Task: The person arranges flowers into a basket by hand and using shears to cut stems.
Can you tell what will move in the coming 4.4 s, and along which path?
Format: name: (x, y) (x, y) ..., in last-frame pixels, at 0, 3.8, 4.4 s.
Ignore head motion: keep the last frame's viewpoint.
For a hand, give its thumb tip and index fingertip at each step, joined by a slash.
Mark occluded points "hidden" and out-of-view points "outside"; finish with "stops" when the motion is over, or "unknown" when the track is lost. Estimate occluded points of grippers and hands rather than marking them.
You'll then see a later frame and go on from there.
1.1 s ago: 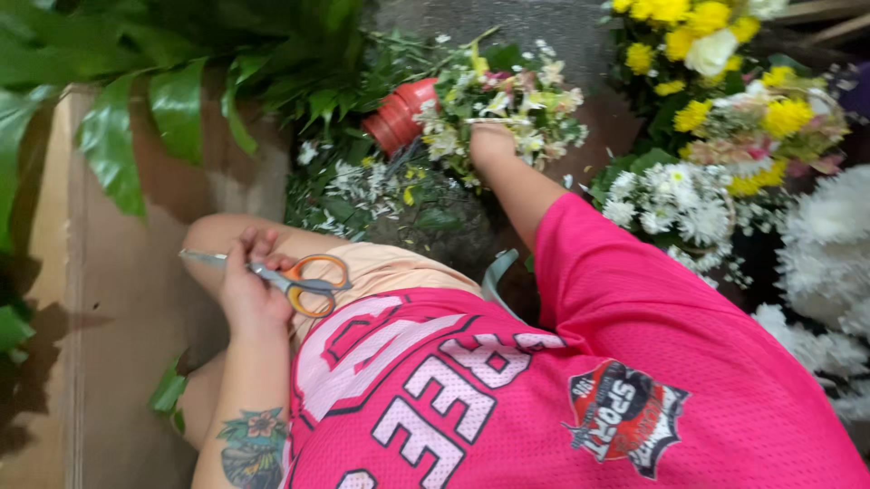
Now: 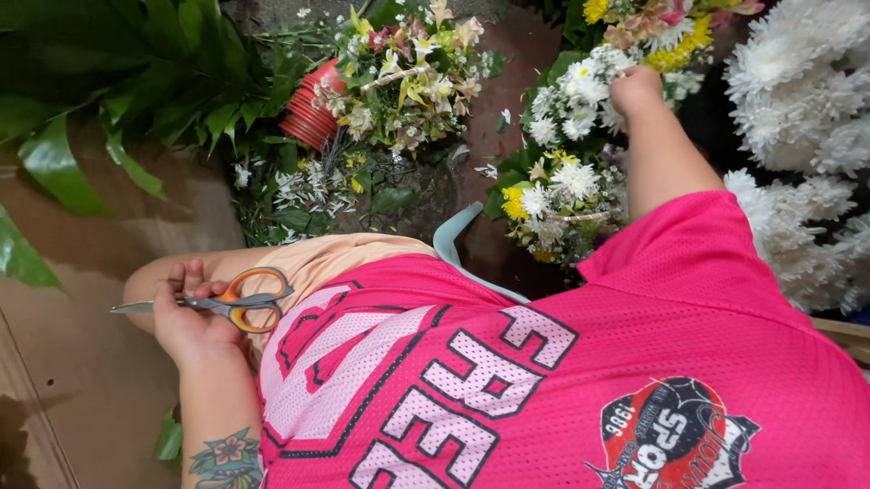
orange-handled scissors: (217, 303) outside outside
basket of white flowers: (587, 102) (55, 264) (20, 217)
left hand: (163, 282)/(178, 271) outside outside
right hand: (618, 78)/(620, 74) (254, 42)/outside (397, 78)/(423, 75)

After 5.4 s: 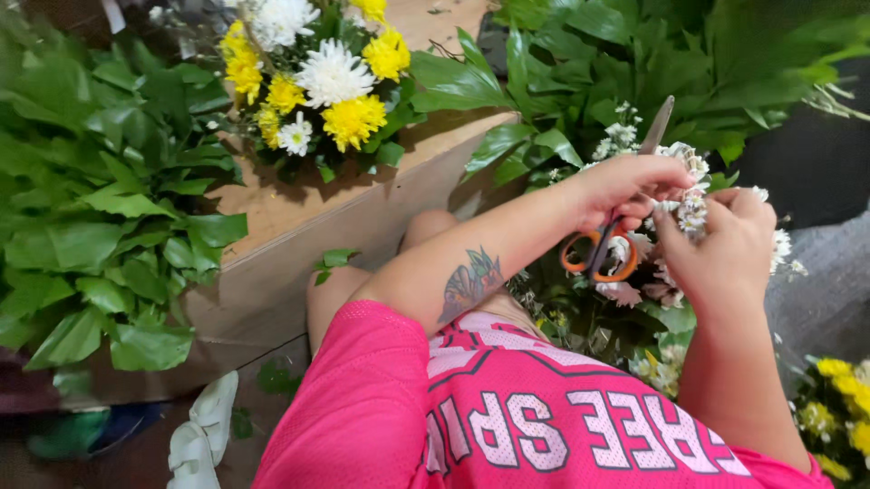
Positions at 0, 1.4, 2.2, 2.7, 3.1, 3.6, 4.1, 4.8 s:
orange-handled scissors: (614, 224) (28, 33) (370, 268) (394, 276) (385, 285) (382, 289) (388, 286) (393, 286)
basket of white flowers: (666, 251) (545, 127) (465, 107) (424, 97) stops
basket of yellow and white chrysanthemums: (319, 84) (187, 163) stops
small wilted white flower: hidden (507, 201) (445, 157) (418, 138) (420, 137) (401, 167) hidden hidden
drooping white chrysanthemum: hidden (578, 186) (499, 147) (460, 128) (460, 128) (460, 128) (460, 128) (475, 114)
fluffy white chrysanthemum: hidden (549, 124) (471, 99) (419, 83) stops
left hand: (692, 182)/(672, 193) (68, 69)/(61, 80) (389, 243)/(396, 249) (388, 244)/(395, 242) (364, 255)/(365, 245) (353, 257)/(356, 256) (357, 260)/(362, 252) (360, 259)/(363, 253)
right hand: (664, 215)/(692, 232) (590, 27)/(629, 13) unknown

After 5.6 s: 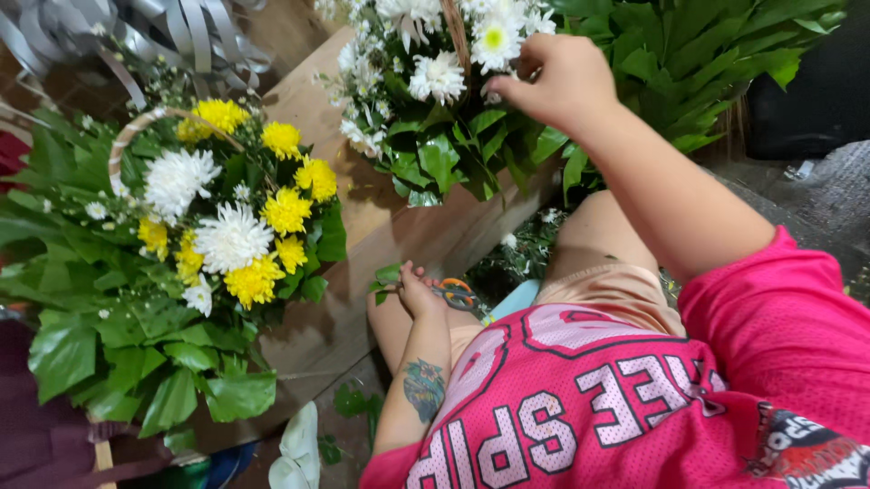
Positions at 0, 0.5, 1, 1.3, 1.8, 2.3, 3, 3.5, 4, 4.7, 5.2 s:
wilted white chrysanthemum: (496, 92) (515, 77) (581, 189) hidden hidden hidden hidden hidden hidden hidden hidden
small white chrysanthemum stem: (538, 23) (538, 23) (538, 23) (538, 23) (569, 11) (693, 9) hidden hidden hidden hidden hidden
fluffy white chrysanthemum: (436, 77) (436, 77) (436, 77) (436, 77) (436, 77) (436, 77) (429, 89) (428, 92) (459, 54) hidden hidden
right hand: (491, 84)/(525, 73) (518, 68)/(542, 71) (583, 167)/(608, 149) (547, 58)/(567, 25) (555, 23)/outside (694, 20)/(700, 13) (462, 86)/(440, 73) (443, 88)/(425, 79) (503, 98)/(481, 56) (416, 77)/(397, 83) (399, 40)/(390, 58)

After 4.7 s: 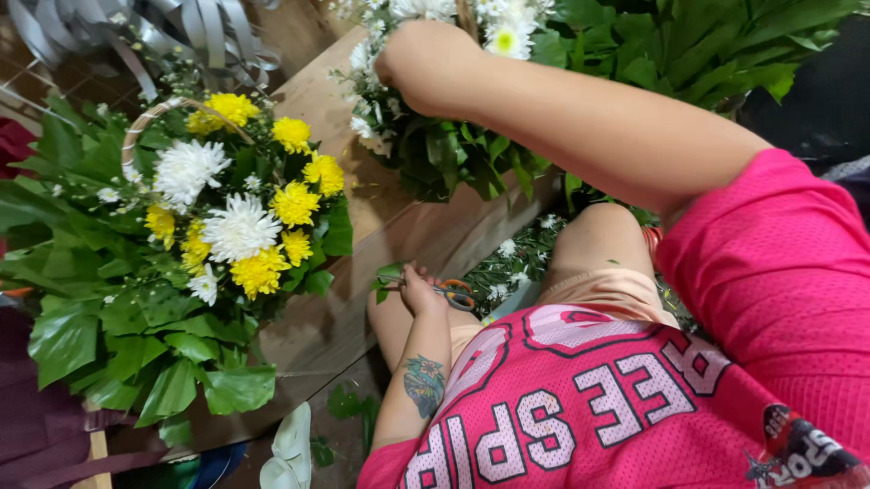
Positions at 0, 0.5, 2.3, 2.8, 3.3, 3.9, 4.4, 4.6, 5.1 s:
basket of white flowers: (449, 95) (449, 95) hidden hidden (428, 114) stops
right hand: (431, 73)/(412, 78) (413, 39)/(403, 57) unknown

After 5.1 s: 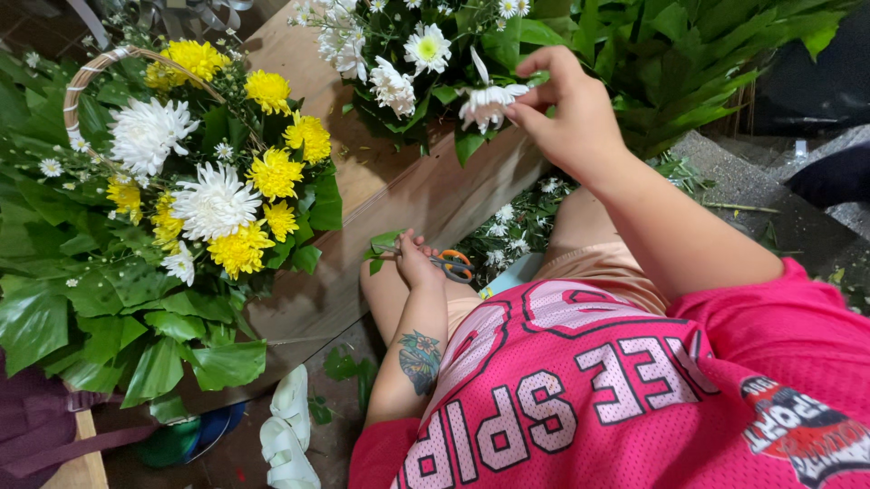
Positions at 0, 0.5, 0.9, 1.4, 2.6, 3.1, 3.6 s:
flat white chrysanthemum stem: (491, 103) (489, 102) (523, 91) (636, 111) hidden hidden hidden
white daisy with green center: (427, 49) (427, 49) (427, 49) (427, 49) outside hidden hidden
right hand: (511, 112)/(522, 76) (481, 111)/(504, 82) (522, 102)/(541, 63) (628, 130)/(611, 89) (498, 0)/(526, 6) (451, 143)/(437, 105) (381, 93)/(406, 80)

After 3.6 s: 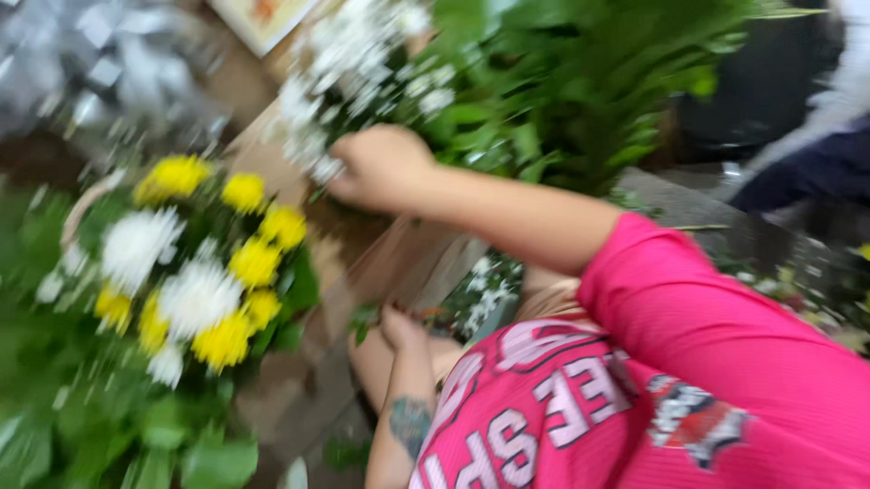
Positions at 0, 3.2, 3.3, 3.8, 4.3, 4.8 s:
small white chrysanthemum: hidden hidden hidden (338, 126) (466, 86) hidden
right hand: (330, 184)/(350, 170) (328, 95)/(298, 104) (358, 114)/(341, 108) (341, 110)/(344, 107) (496, 126)/(484, 94) (404, 181)/(401, 153)

